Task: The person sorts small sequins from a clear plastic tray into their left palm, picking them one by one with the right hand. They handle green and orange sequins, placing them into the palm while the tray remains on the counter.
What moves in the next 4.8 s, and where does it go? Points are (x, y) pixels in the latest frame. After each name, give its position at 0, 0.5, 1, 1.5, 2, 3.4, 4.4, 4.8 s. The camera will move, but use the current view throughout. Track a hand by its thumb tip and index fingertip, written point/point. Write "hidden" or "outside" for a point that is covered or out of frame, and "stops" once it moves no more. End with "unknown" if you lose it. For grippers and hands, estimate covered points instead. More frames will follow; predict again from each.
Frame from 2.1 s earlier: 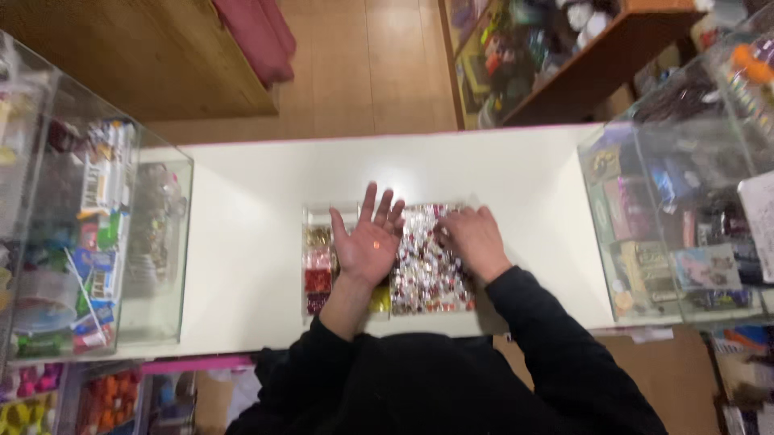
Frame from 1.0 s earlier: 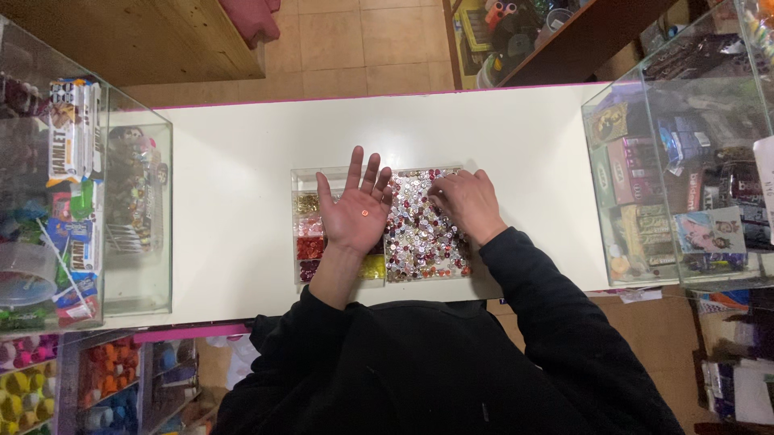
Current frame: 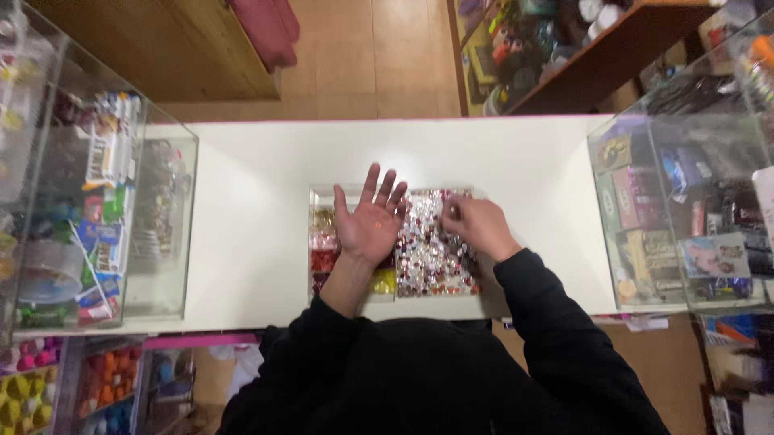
bunch of orange sequins: (379, 222) (381, 227) (366, 227) (360, 229) (353, 231) (376, 224) (368, 224) (368, 226)
left hand: (334, 188)/(376, 168) (331, 194)/(381, 166) (311, 197)/(360, 167) (307, 199)/(353, 171) (300, 199)/(344, 171) (319, 197)/(367, 163) (314, 195)/(360, 165) (314, 196)/(360, 167)
right hand: (437, 223)/(447, 220) (412, 207)/(407, 206) (429, 222)/(418, 214) (428, 230)/(415, 220) (412, 217)/(410, 212) (390, 224)/(393, 220) (414, 247)/(417, 239) (418, 247)/(421, 238)

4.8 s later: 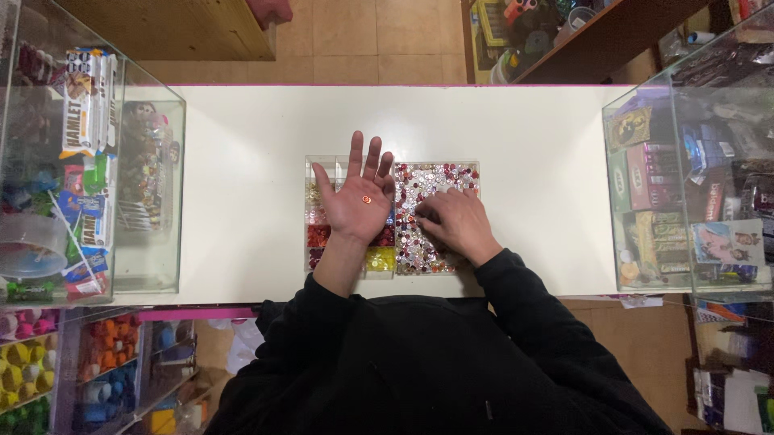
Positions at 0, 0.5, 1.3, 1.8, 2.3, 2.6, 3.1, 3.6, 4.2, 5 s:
bunch of orange sequins: (366, 199) (365, 200) (366, 201) (366, 201) (370, 202) (374, 204) (373, 206) (354, 214) (382, 208) (374, 208)
left hand: (310, 166)/(358, 136) (310, 165)/(357, 136) (317, 164)/(361, 137) (323, 163)/(359, 137) (342, 167)/(364, 140) (336, 168)/(370, 143) (324, 172)/(363, 140) (302, 183)/(345, 151) (330, 172)/(380, 145) (322, 181)/(365, 149)
right hand: (418, 222)/(422, 212) (409, 222)/(414, 216) (418, 226)/(422, 221) (418, 228)/(413, 222) (427, 226)/(422, 222) (411, 208)/(413, 205) (431, 172)/(426, 168) (406, 178)/(411, 175) (398, 200)/(403, 191) (461, 222)/(463, 208)

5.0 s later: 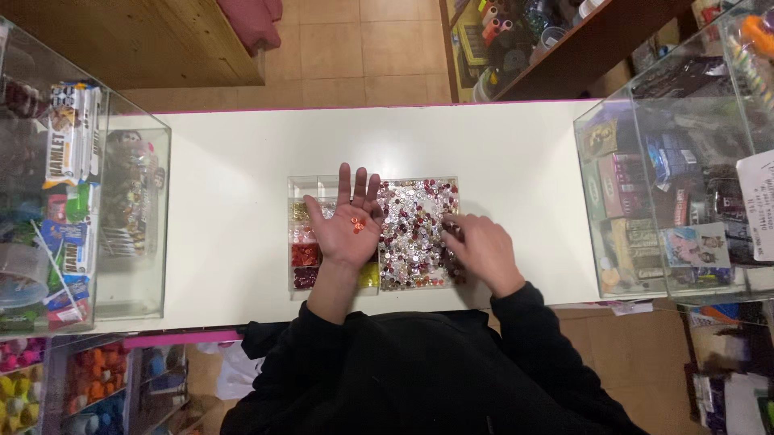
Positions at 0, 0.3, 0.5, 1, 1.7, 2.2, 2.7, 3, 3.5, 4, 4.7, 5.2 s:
bunch of orange sequins: (357, 224) (346, 222) (344, 222) (342, 221) (342, 223) (346, 223) (350, 227) (352, 225) (358, 224) (379, 236) (371, 233) (368, 234)
left hand: (304, 199)/(345, 167) (289, 195)/(333, 162) (288, 194)/(331, 164) (288, 190)/(331, 160) (288, 193)/(331, 162) (291, 192)/(335, 161) (299, 192)/(341, 165) (303, 189)/(343, 164) (315, 186)/(352, 163) (330, 200)/(376, 174) (324, 196)/(371, 172) (324, 197)/(366, 174)
right hand: (442, 233)/(444, 220) (414, 249)/(417, 230) (420, 246)/(421, 237) (394, 251)/(395, 237) (395, 237)/(391, 220) (426, 260)/(433, 254) (432, 256)/(434, 255) (424, 288)/(430, 277) (420, 286)/(427, 279) (384, 242)/(387, 233) (426, 287)/(431, 272) (431, 288)/(434, 270)

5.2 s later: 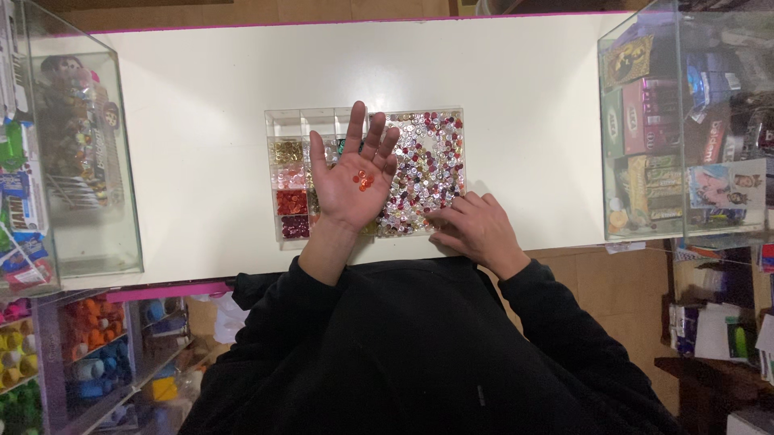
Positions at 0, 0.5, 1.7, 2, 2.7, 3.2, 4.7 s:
bunch of orange sequins: (363, 180) (364, 183) (368, 182) (367, 182) (384, 185) (376, 179) (376, 183)
left hand: (311, 137)/(359, 108) (316, 137)/(360, 109) (324, 136)/(366, 110) (323, 136)/(366, 110) (320, 142)/(384, 108) (316, 142)/(378, 106) (325, 136)/(378, 111)
right hand: (431, 237)/(434, 218) (437, 234)/(443, 221) (438, 233)/(441, 228) (439, 228)/(441, 224) (401, 186)/(401, 176) (450, 207)/(450, 198) (447, 235)/(452, 224)

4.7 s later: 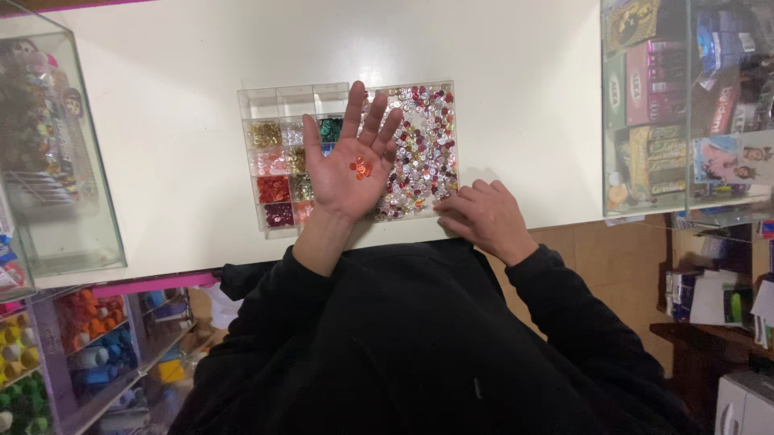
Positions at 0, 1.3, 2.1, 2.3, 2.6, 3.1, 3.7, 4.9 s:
right hand: (438, 218)/(443, 207) (441, 213)/(439, 199) (434, 214)/(437, 208) (433, 216)/(439, 210) (433, 217)/(438, 211) (383, 181)/(383, 172) (419, 214)/(422, 201) (420, 226)/(426, 206)

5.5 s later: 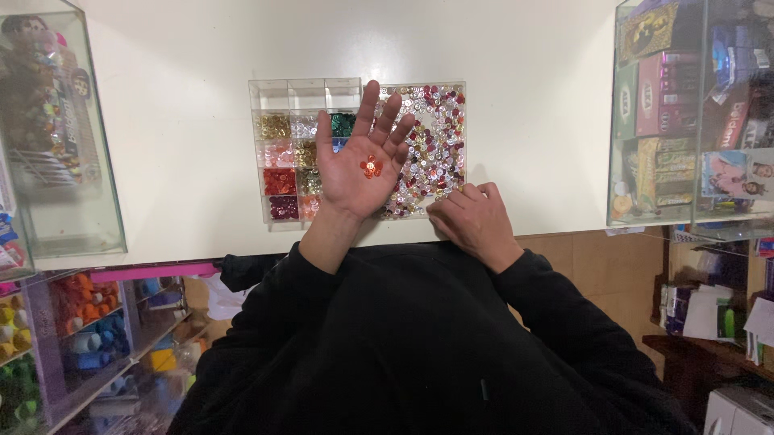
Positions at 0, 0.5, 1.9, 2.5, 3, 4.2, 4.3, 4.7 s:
left hand: (321, 115)/(374, 88) (326, 115)/(378, 87) (292, 123)/(354, 88) (300, 123)/(361, 91) (307, 125)/(367, 92) (311, 126)/(375, 91) (311, 127)/(374, 91) (309, 128)/(370, 95)
right hand: (431, 217)/(435, 208) (431, 210)/(437, 205) (432, 194)/(434, 186) (422, 199)/(429, 196) (422, 202)/(432, 201) (443, 174)/(445, 166) (439, 176)/(443, 169) (440, 177)/(440, 170)

